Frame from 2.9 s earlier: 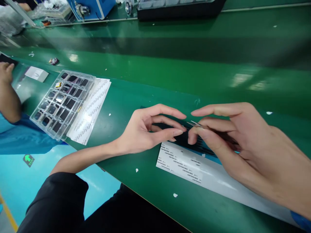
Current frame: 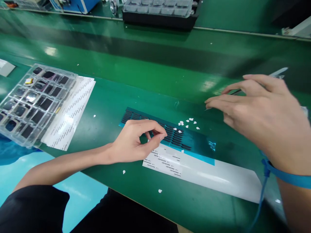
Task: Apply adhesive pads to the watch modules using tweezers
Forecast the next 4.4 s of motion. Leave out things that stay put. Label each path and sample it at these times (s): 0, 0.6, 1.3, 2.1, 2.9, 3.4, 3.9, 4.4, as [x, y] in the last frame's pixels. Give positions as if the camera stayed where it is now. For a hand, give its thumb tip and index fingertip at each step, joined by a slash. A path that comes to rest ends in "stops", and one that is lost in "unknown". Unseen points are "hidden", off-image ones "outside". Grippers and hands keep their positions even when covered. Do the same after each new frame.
metal tweezers: [248, 87] [198, 137] [194, 142] [217, 100] hidden hidden [211, 177] [204, 180]
white watch module with yellow battery: outside outside outside outside [289, 104] [252, 146] [172, 166] [167, 161]
left hand: [163, 135]/[166, 140] [168, 134]/[170, 125] [172, 139]/[168, 138] [160, 125]/[161, 132] [159, 136]/[164, 132] [162, 135]/[175, 122] [172, 158]/[179, 155] [170, 155]/[173, 154]
right hand: [221, 104]/[207, 110] [184, 136]/[172, 126] [179, 140]/[166, 134] [206, 96]/[201, 95] [264, 99]/[281, 98] [228, 140]/[228, 125] [184, 160]/[181, 156] [179, 160]/[171, 155]

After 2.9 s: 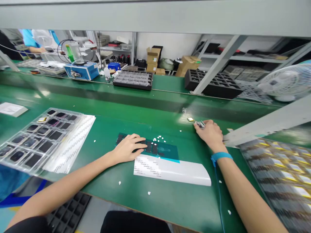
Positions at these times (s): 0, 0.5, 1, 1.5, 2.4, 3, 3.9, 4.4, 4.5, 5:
metal tweezers: hidden hidden [168, 161] [166, 164] [161, 174] [161, 172] [168, 162] [188, 140] [192, 136] [164, 166]
white watch module with yellow battery: [201, 125] [170, 135] [151, 159] [148, 159] [146, 159] [147, 161] [149, 160] [148, 163] [147, 159] [147, 159]
left hand: [143, 149]/[147, 147] [142, 143]/[148, 136] [151, 157]/[155, 157] [149, 156]/[152, 157] [148, 157]/[149, 157] [147, 159]/[149, 158] [150, 157]/[154, 157] [150, 160]/[153, 161] [149, 157]/[152, 157] [149, 158]/[148, 154]
right hand: [194, 124]/[200, 123] [170, 140]/[169, 134] [157, 158]/[153, 153] [155, 159]/[149, 153] [155, 160]/[148, 154] [153, 159]/[149, 158] [156, 154]/[154, 153] unknown

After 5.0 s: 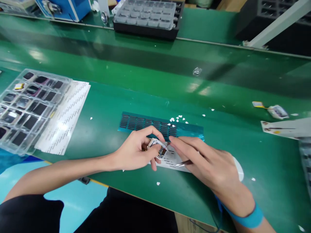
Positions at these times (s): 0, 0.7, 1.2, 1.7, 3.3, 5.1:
metal tweezers: [186, 163] [181, 165] [178, 169] [189, 168] [228, 164] hidden
white watch module with yellow battery: [159, 149] [159, 150] [160, 150] [158, 153] hidden [167, 149]
left hand: [164, 151]/[162, 144] [162, 150]/[162, 146] [161, 151]/[162, 147] [164, 153]/[161, 153] [161, 158]/[162, 160] [166, 154]/[176, 143]
right hand: [187, 146]/[171, 140] [181, 149]/[169, 142] [175, 155]/[162, 145] [173, 151]/[165, 152] [204, 157]/[218, 158] unknown

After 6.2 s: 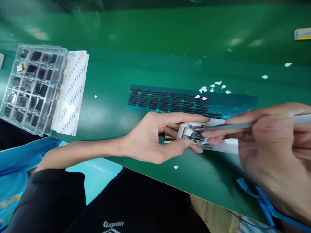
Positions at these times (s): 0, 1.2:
left hand: [194, 145]/[211, 124] [195, 135]/[207, 131]

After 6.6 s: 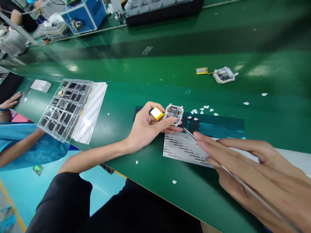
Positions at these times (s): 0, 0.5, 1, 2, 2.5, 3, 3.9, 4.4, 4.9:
metal tweezers: hidden [233, 197] [248, 199] [214, 183] [231, 188] [249, 197] [238, 193] [227, 189] [218, 185]
white watch module with yellow battery: [174, 115] [135, 89] [114, 75] stops
white watch module with yellow battery: [224, 76] [224, 76] [213, 72] [186, 145] [181, 147] [186, 153] [184, 151] [184, 149] [184, 149]
left hand: [183, 121]/[164, 112] [151, 70]/[150, 62] [209, 75]/[205, 75] [188, 145]/[200, 139] [185, 147]/[192, 144] [191, 153]/[201, 154] [192, 154]/[197, 152] [189, 150]/[196, 150] [189, 149]/[187, 143]

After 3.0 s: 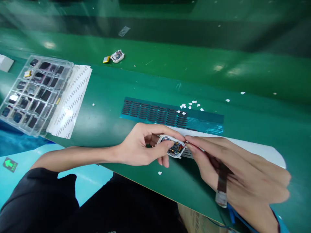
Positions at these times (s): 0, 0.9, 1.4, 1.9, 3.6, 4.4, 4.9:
metal tweezers: [222, 183] [213, 180] [204, 176] [197, 173] hidden [246, 163] [261, 164]
white watch module with yellow battery: [173, 147] [171, 145] [171, 142] [172, 143] [180, 159] hidden hidden
small white adhesive pad: hidden hidden hidden hidden hidden [194, 155] [202, 156]
left hand: [177, 146]/[186, 146] [178, 146]/[182, 144] [175, 142]/[181, 142] [175, 142]/[174, 136] [179, 157]/[183, 158] [166, 146]/[175, 155] [168, 147]/[177, 152]

